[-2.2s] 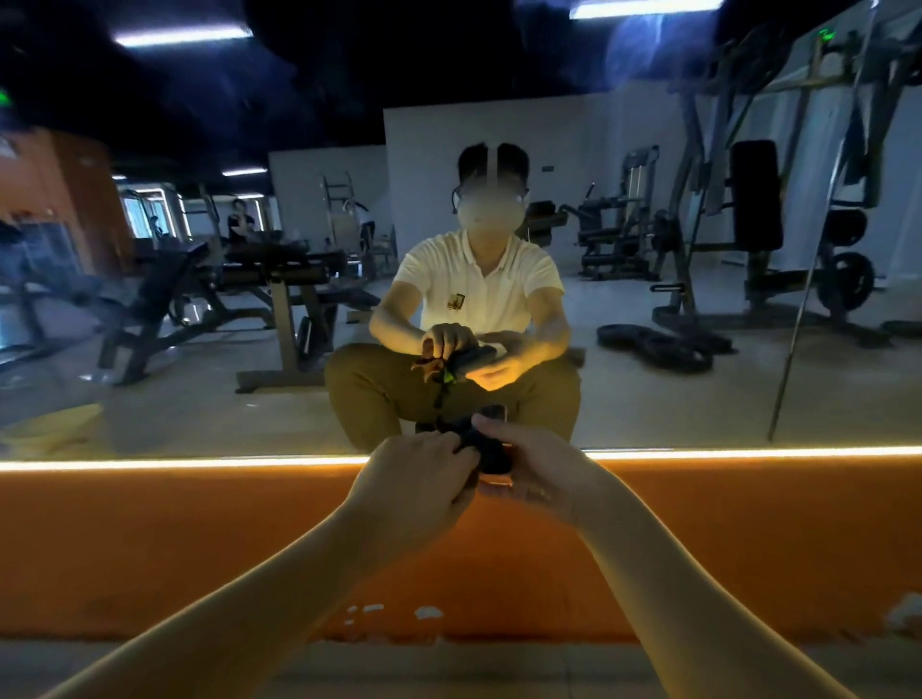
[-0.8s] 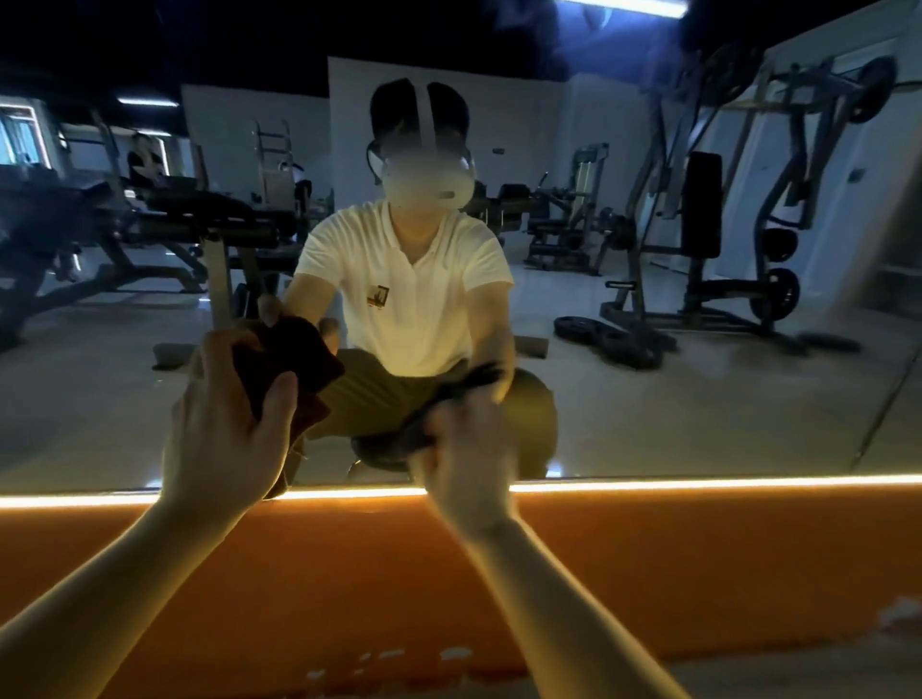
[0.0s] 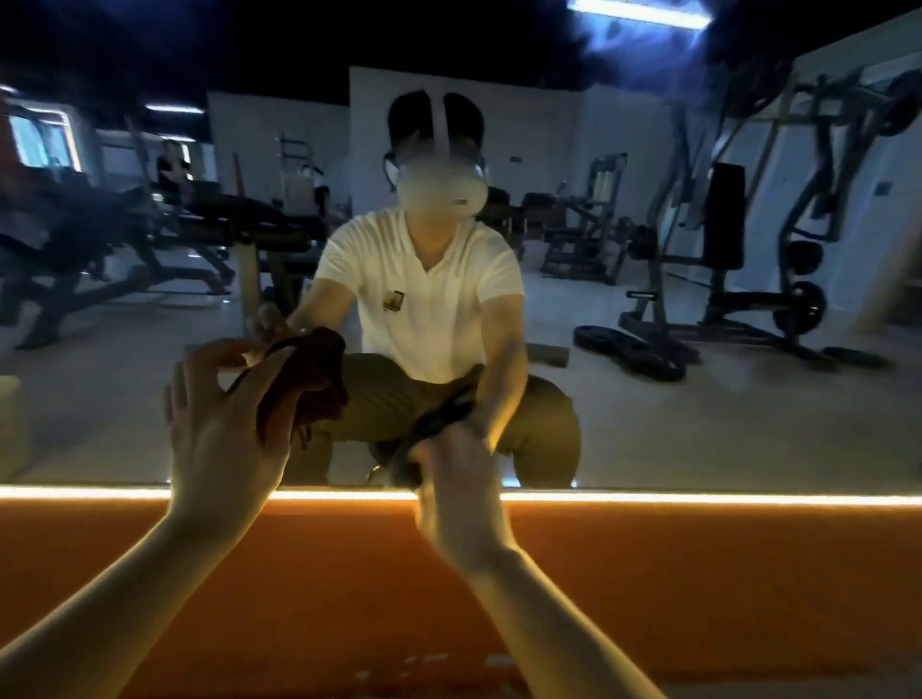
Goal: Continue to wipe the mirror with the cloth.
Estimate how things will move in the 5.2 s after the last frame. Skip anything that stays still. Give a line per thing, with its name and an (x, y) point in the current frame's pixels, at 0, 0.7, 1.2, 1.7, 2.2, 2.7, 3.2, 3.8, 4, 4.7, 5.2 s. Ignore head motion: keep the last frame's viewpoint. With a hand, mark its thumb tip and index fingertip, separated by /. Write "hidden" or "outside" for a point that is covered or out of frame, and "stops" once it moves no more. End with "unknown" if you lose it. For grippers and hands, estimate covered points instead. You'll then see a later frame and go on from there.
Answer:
black cloth: (429, 435) (356, 458) (290, 457) (282, 448) (354, 411) (361, 401) (207, 415) (182, 469) (354, 449) (224, 446) (147, 390)
dark reddish-brown cloth: (298, 386) (179, 393) (163, 397) (162, 394) (157, 397) (147, 392) (108, 390) (86, 419) (91, 423) outside outside
left hand: (282, 387)/(272, 356) (155, 410)/(153, 380) (141, 411)/(136, 376) (136, 404)/(137, 374) (136, 411)/(132, 379) (124, 401)/(120, 371) (84, 404)/(80, 369) (77, 428)/(43, 394) (74, 433)/(37, 393) outside outside
right hand: (432, 465)/(421, 447) (358, 499)/(334, 460) (294, 482)/(272, 452) (283, 468)/(269, 449) (368, 429)/(382, 381) (377, 415)/(385, 375) (226, 426)/(219, 381) (190, 496)/(163, 448) (354, 449)/(362, 423) (244, 467)/(242, 437) (141, 417)/(161, 378)

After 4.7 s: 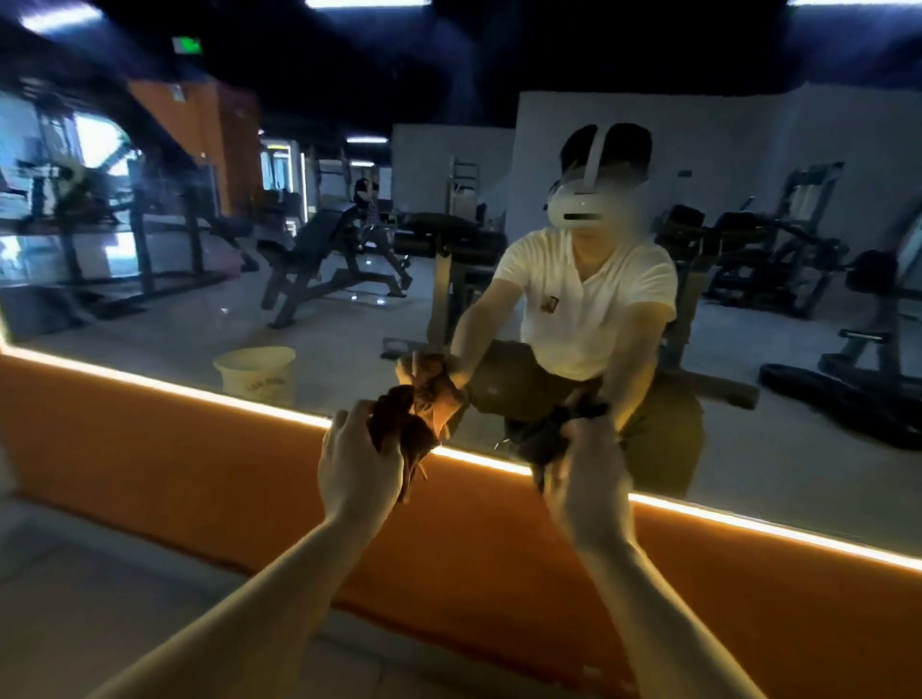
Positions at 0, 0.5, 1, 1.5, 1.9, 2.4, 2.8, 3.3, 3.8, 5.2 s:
black cloth: (552, 435) (502, 380) (617, 396) (541, 391) (381, 372) (367, 369) (368, 354) (388, 346) (360, 363) (468, 359)
dark reddish-brown cloth: (402, 432) (351, 391) (349, 360) (343, 360) (331, 353) (324, 354) (316, 354) (315, 352) (315, 351) (245, 359)
left hand: (387, 425)/(377, 408) (336, 390)/(326, 376) (335, 352)/(329, 335) (337, 354)/(332, 332) (319, 351)/(322, 330) (307, 352)/(315, 333) (303, 354)/(309, 335) (302, 358)/(303, 332) (299, 359)/(303, 335) (228, 365)/(231, 346)
right hand: (565, 456)/(570, 431) (495, 400)/(514, 372) (623, 418)/(643, 397) (548, 404)/(558, 389) (373, 396)/(374, 375) (365, 393)/(366, 371) (379, 357)/(389, 346) (404, 349)/(410, 340) (373, 363)/(378, 351) (461, 373)/(483, 357)

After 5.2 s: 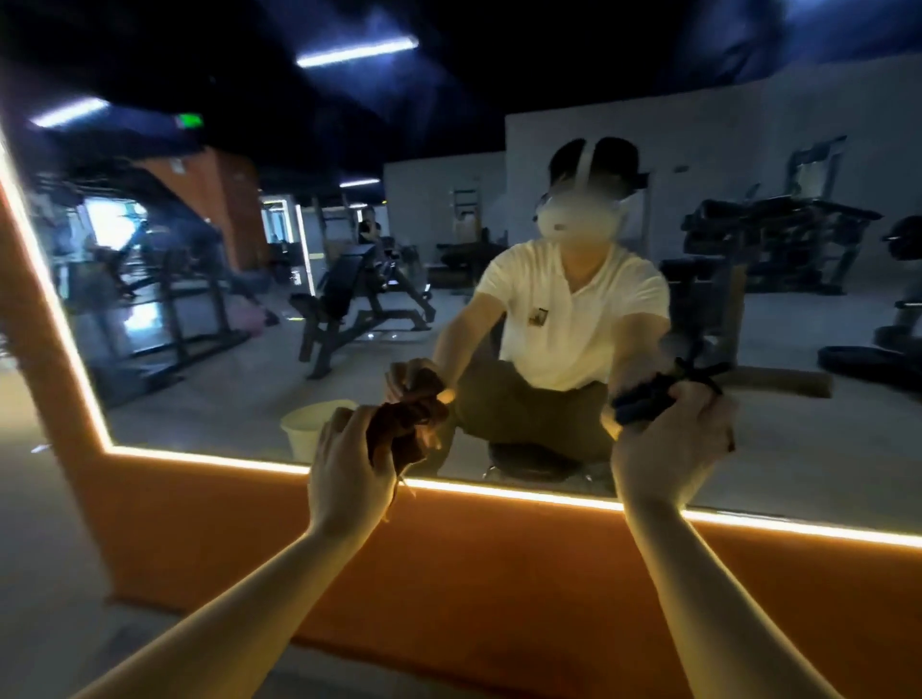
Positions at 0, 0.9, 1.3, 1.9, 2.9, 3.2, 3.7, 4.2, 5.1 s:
black cloth: (655, 399) (410, 401) (454, 358) (307, 352) (241, 335) (233, 401) (205, 351) (225, 428) (274, 442)
dark reddish-brown cloth: (401, 431) (286, 416) (281, 416) (198, 405) (164, 419) (151, 428) (147, 435) (155, 427) (148, 441)
left hand: (385, 441)/(384, 419) (275, 416)/(267, 400) (269, 413)/(265, 391) (182, 408)/(179, 391) (143, 418)/(145, 404) (131, 415)/(134, 400) (134, 425)/(129, 412) (146, 411)/(144, 398) (145, 417)/(149, 403)
right hand: (648, 416)/(677, 396) (409, 423)/(400, 398) (455, 376)/(469, 347) (308, 369)/(307, 337) (234, 358)/(233, 336) (234, 427)/(212, 397) (207, 385)/(193, 347) (229, 458)/(208, 431) (270, 479)/(261, 449)

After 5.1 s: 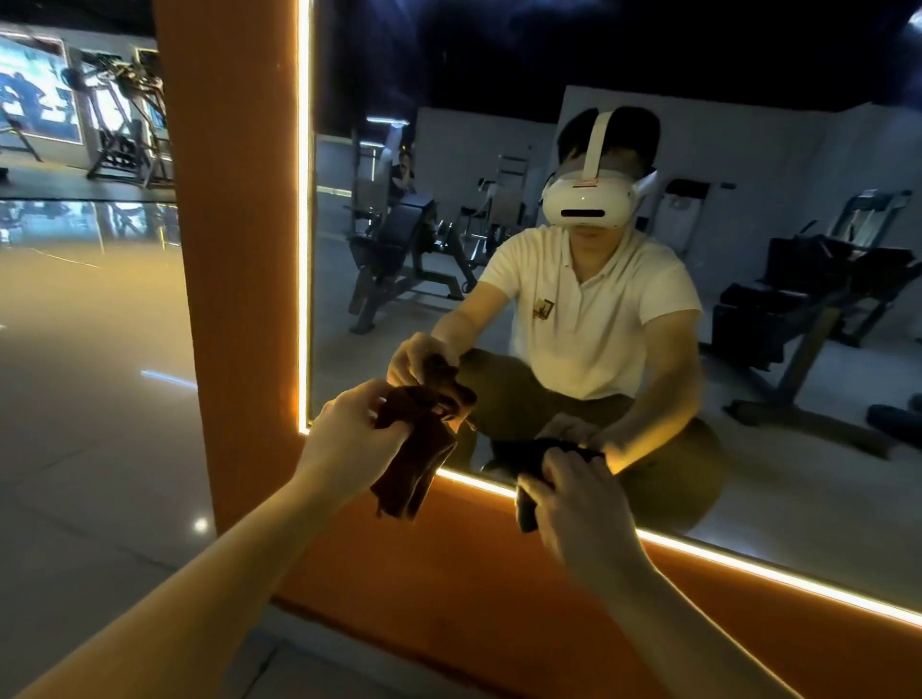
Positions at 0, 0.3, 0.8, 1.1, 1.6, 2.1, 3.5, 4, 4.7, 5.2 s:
black cloth: (542, 471) (558, 473) (488, 422) (434, 414) (454, 377) (451, 380) (348, 129) (359, 88) (390, 239) (417, 220)
dark reddish-brown cloth: (412, 451) (450, 537) (514, 518) (487, 503) (544, 455) (546, 432) (540, 233) (559, 156) (558, 157) (593, 125)
left hand: (409, 417)/(410, 397) (468, 497)/(491, 454) (503, 469)/(507, 454) (467, 445)/(471, 444) (445, 399)/(440, 358) (464, 410)/(466, 388) (376, 180)/(360, 105) (377, 104)/(356, 42) (408, 263)/(400, 205) (450, 245)/(425, 174)
right hand: (536, 518)/(526, 477) (580, 455)/(565, 418) (541, 407)/(512, 429) (487, 465)/(485, 442) (551, 425)/(541, 402) (560, 402)/(550, 384) (554, 255)/(541, 195) (584, 186)/(571, 109) (584, 188)/(569, 111) (618, 158)/(617, 67)

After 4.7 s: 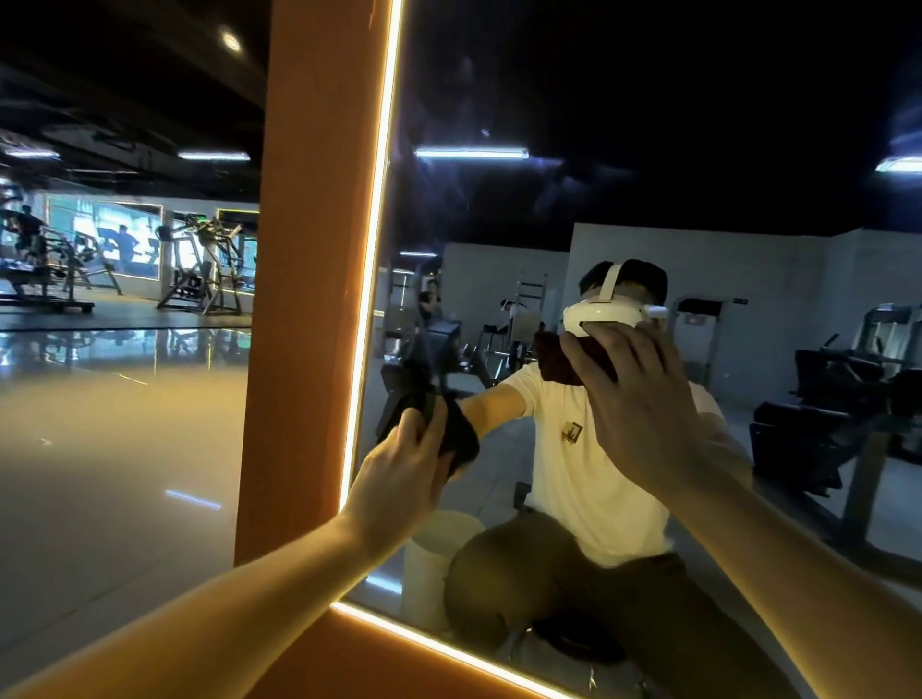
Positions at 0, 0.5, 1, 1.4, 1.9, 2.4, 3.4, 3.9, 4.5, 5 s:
black cloth: (429, 425) (453, 409) (453, 411) (444, 422) (455, 299) (475, 235) outside outside outside outside
dark reddish-brown cloth: (573, 359) (601, 336) (599, 347) (587, 347) (582, 182) (591, 62) outside outside outside outside
left hand: (444, 447)/(439, 395) (482, 430)/(460, 372) (465, 416)/(436, 363) (462, 449)/(437, 384) (474, 312)/(448, 263) (495, 258)/(461, 207) outside outside outside outside
right hand: (599, 381)/(580, 328) (626, 359)/(616, 300) (616, 375)/(600, 315) (619, 377)/(590, 316) (612, 208)/(588, 144) (632, 79)/(593, 20) outside outside outside outside

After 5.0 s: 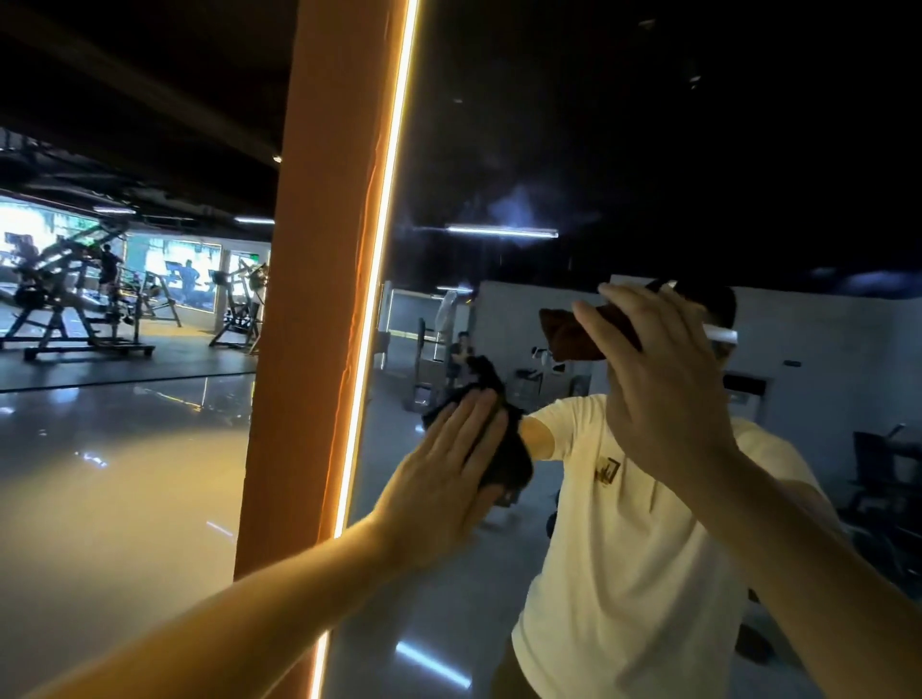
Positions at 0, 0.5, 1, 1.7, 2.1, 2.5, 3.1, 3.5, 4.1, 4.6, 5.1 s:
black cloth: (486, 438) (443, 393) (447, 372) (463, 363) (461, 248) (509, 174) (504, 290) (437, 255) (439, 260) (405, 395) (452, 338)
dark reddish-brown cloth: (583, 333) (550, 290) (550, 299) (562, 288) (577, 269) (609, 241) (592, 251) (575, 268) (556, 285) (549, 292) (557, 298)
left hand: (503, 470)/(499, 407) (457, 418)/(443, 359) (455, 395)/(450, 337) (482, 389)/(469, 330) (485, 262)/(443, 218) (533, 176)/(492, 121) (527, 318)/(500, 257) (453, 261)/(417, 221) (453, 269)/(421, 225) (385, 388)/(404, 371) (435, 290)/(430, 284)
right hand: (617, 362)/(596, 300) (573, 318)/(562, 254) (576, 321)/(557, 261) (592, 311)/(571, 249) (601, 306)/(593, 228) (631, 262)/(624, 209) (619, 272)/(613, 211) (599, 288)/(589, 234) (581, 305)/(570, 249) (575, 307)/(563, 257) (588, 321)/(573, 262)

